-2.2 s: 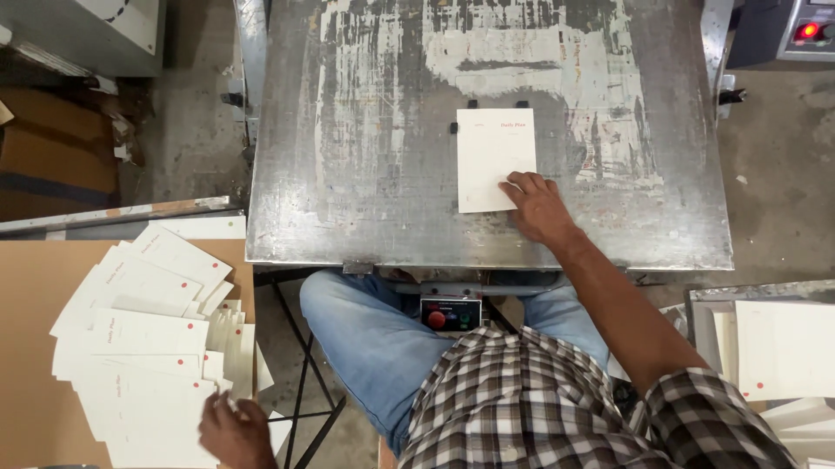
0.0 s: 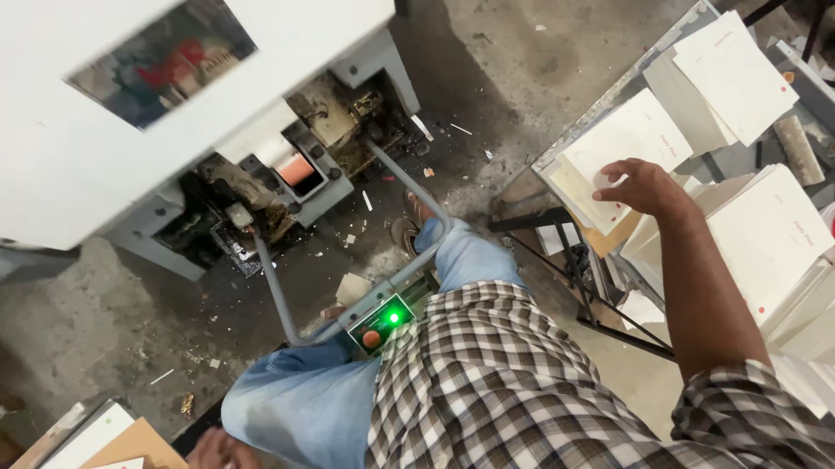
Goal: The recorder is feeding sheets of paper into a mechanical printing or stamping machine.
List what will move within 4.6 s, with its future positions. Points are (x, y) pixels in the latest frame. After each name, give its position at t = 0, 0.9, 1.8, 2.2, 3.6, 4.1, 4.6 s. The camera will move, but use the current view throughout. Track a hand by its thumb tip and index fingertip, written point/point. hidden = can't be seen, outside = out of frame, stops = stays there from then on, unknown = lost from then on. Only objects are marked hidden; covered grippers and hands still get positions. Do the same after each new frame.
white printed sheet with red dot: hidden (276, 186) outside outside hidden hidden hidden
white printed sheet with red dot: (626, 151) (662, 115) (280, 184) (284, 186) hidden hidden hidden
right hand: (596, 197)/(607, 173) (661, 128)/(658, 125) (361, 197)/(335, 185) (361, 202)/(336, 186) (482, 165)/(488, 161) (591, 194)/(614, 166) (602, 193)/(610, 170)

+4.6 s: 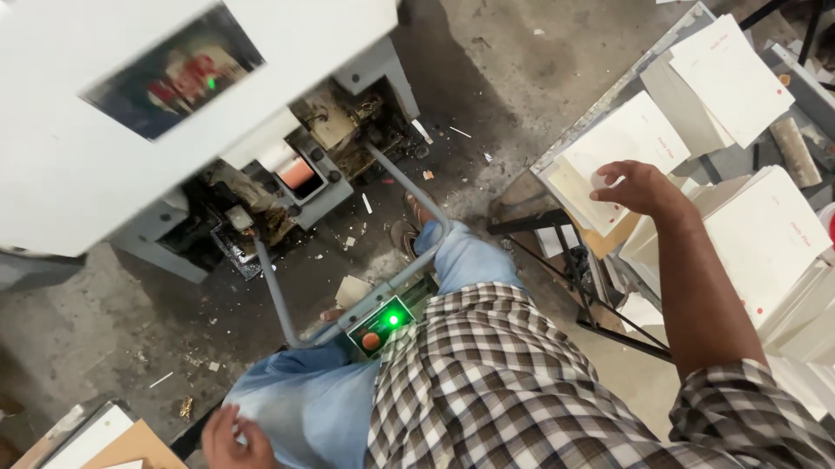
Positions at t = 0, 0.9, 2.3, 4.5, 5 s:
white printed sheet with red dot: hidden (286, 187) outside hidden hidden
white printed sheet with red dot: (624, 152) hidden (311, 180) hidden (253, 107)
white printed sheet with red dot: hidden (618, 185) (618, 185) (631, 152) (660, 156)
left hand: (241, 417)/(235, 406) (329, 225)/(330, 216) outside unknown

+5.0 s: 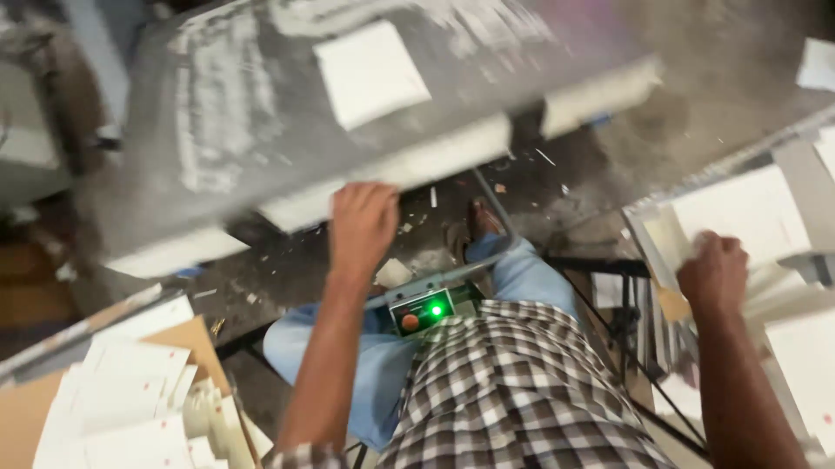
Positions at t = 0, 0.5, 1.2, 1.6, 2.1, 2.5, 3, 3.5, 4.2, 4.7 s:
white printed sheet with red dot: (372, 74) (384, 149) outside outside outside outside stops
white printed sheet with red dot: (741, 221) (747, 158) (387, 163) (377, 160) (383, 163) (379, 160) hidden hidden hidden (369, 130)
white printed sheet with red dot: hidden (716, 230) (716, 230) (716, 230) (716, 230) (716, 230) (716, 230) (716, 230) (708, 214) (742, 214)
left hand: (392, 205)/(389, 190) (392, 198)/(395, 192) outside outside outside (237, 460)/(224, 460) (256, 385)/(244, 379) (257, 367)/(250, 364) (293, 328)/(289, 315) (396, 196)/(389, 176)
right hand: (701, 261)/(700, 242) (754, 190)/(741, 187) (440, 200)/(418, 185) (433, 201)/(411, 180) (426, 209)/(413, 181) (412, 209)/(407, 170) (441, 159)/(446, 137) (648, 247)/(683, 227) (657, 252)/(674, 233) (682, 252)/(692, 235)

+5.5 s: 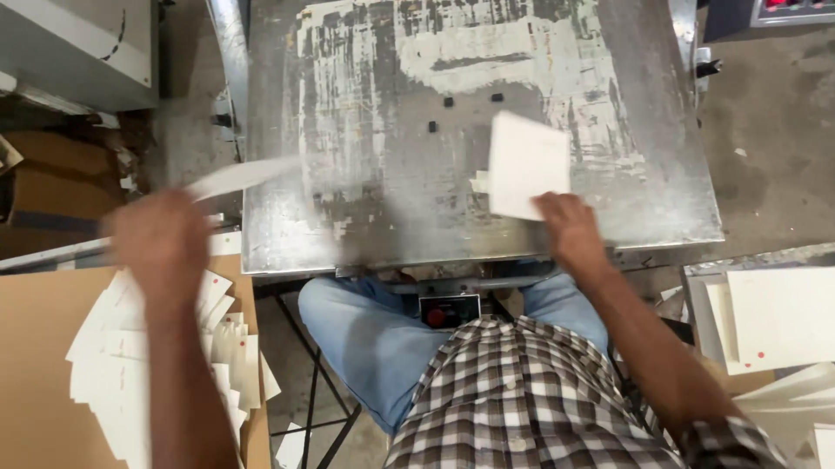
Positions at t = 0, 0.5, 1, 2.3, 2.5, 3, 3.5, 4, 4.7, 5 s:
white printed sheet with red dot: (235, 179) (138, 408) (142, 415) hidden hidden hidden hidden (164, 420) stops
white printed sheet with red dot: (528, 167) (475, 155) (474, 152) hidden hidden hidden hidden (475, 156) (127, 244) (110, 410)
white printed sheet with red dot: (784, 318) (784, 318) (784, 318) (784, 318) (784, 318) (790, 299) (804, 297) (803, 311) (501, 176) (477, 158)
left hand: (184, 215)/(188, 224) (179, 423)/(182, 428) (198, 417)/(198, 418) (277, 322)/(270, 314) (282, 318)/(276, 310) (301, 317)/(298, 308) (390, 242)/(393, 226) (475, 212)/(475, 194) (100, 330)/(102, 323) (140, 446)/(146, 446)
right hand: (560, 218)/(544, 198) (504, 204)/(486, 185) (506, 198)/(487, 181) (627, 238)/(633, 239) (703, 291)/(730, 288) (721, 319)/(745, 303) (735, 321)/(751, 302) outside (526, 229)/(510, 203) (504, 208)/(487, 187)

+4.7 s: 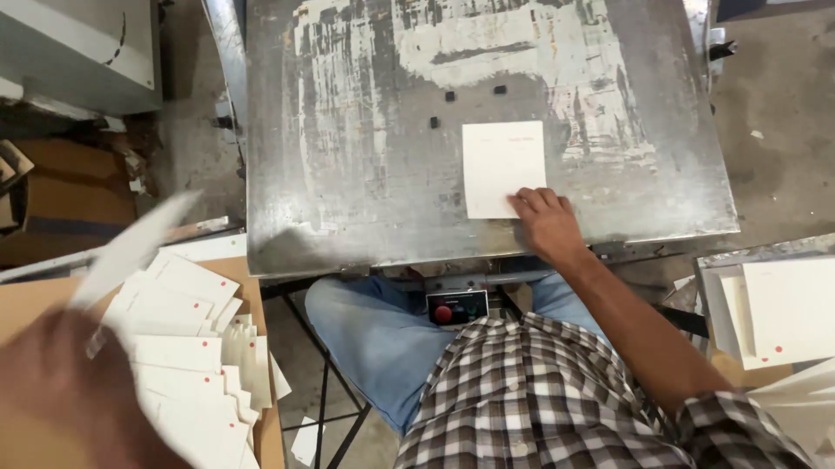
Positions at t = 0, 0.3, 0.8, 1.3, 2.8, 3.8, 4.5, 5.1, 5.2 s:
white printed sheet with red dot: (134, 250) (124, 411) (156, 426) (158, 432) (158, 432) (158, 432) (158, 432) hidden hidden
white printed sheet with red dot: (504, 169) (478, 152) (471, 146) (472, 148) hidden (514, 143) (352, 190) (155, 397) (154, 400)
white printed sheet with red dot: (792, 310) (792, 310) (792, 310) (792, 310) (812, 286) outside (541, 175) (473, 148) (473, 148)
left hand: (112, 335)/(113, 329) (157, 446)/(163, 446) (214, 422)/(214, 427) (228, 420)/(219, 426) (328, 311)/(326, 304) (483, 209)/(479, 183) (306, 201)/(308, 205) (199, 429)/(207, 431) (208, 424)/(212, 425)
right hand: (530, 222)/(513, 197) (508, 201)/(491, 180) (502, 192)/(487, 175) (487, 203)/(483, 172) (724, 308)/(756, 294) (783, 327)/(783, 309) (575, 225)/(557, 200) (506, 200)/(487, 179) (506, 201)/(488, 179)

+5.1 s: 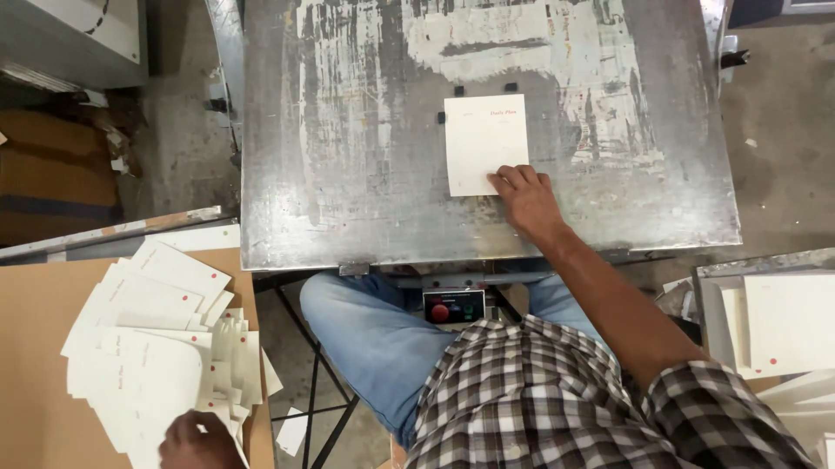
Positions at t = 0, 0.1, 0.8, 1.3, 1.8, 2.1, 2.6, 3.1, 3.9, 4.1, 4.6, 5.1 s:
white printed sheet with red dot: (487, 145) (487, 145) (486, 149) (552, 66) (552, 66) (552, 66) (552, 66) (552, 66) (322, 188) (73, 290) (135, 408) (143, 404)
white printed sheet with red dot: (793, 323) (793, 323) (793, 323) (793, 323) (793, 323) (803, 301) (794, 300) (826, 309) (532, 177) (502, 165) (481, 148) (483, 152)
left hand: (190, 420)/(197, 422) (199, 416)/(203, 417) (228, 399)/(215, 400) (268, 337)/(260, 330) (292, 310)/(287, 302) (304, 310)/(300, 303) (317, 303)/(315, 296) (478, 197)/(477, 182) (254, 215)/(254, 219) (80, 381)/(79, 376) (191, 415)/(195, 422) (194, 412)/(188, 417)
right hand: (512, 199)/(494, 177) (511, 200)/(495, 177) (482, 197)/(491, 159) (505, 100)/(520, 63) (705, 292)/(733, 288) (719, 315)/(755, 302) (727, 315)/(746, 298) (776, 331)/(775, 314) (563, 230)/(539, 204) (521, 222)/(503, 199) (507, 201)/(486, 179) (480, 213)/(485, 175)

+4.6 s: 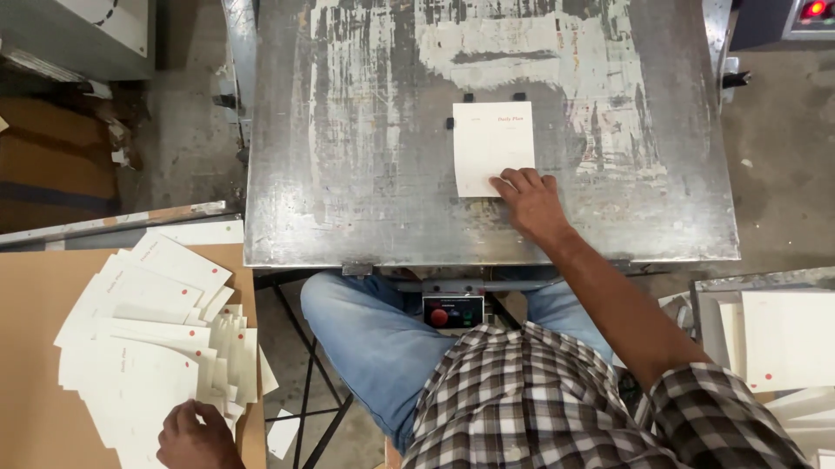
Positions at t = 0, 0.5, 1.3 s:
white printed sheet with red dot: (141, 393) (147, 390) (167, 303)
white printed sheet with red dot: (493, 149) (495, 153) (514, 40)
left hand: (193, 404)/(197, 411) (196, 402)/(190, 406) (271, 336)/(263, 329)
right hand: (516, 202)/(496, 180) (489, 213)/(495, 176) (516, 113)/(539, 74)

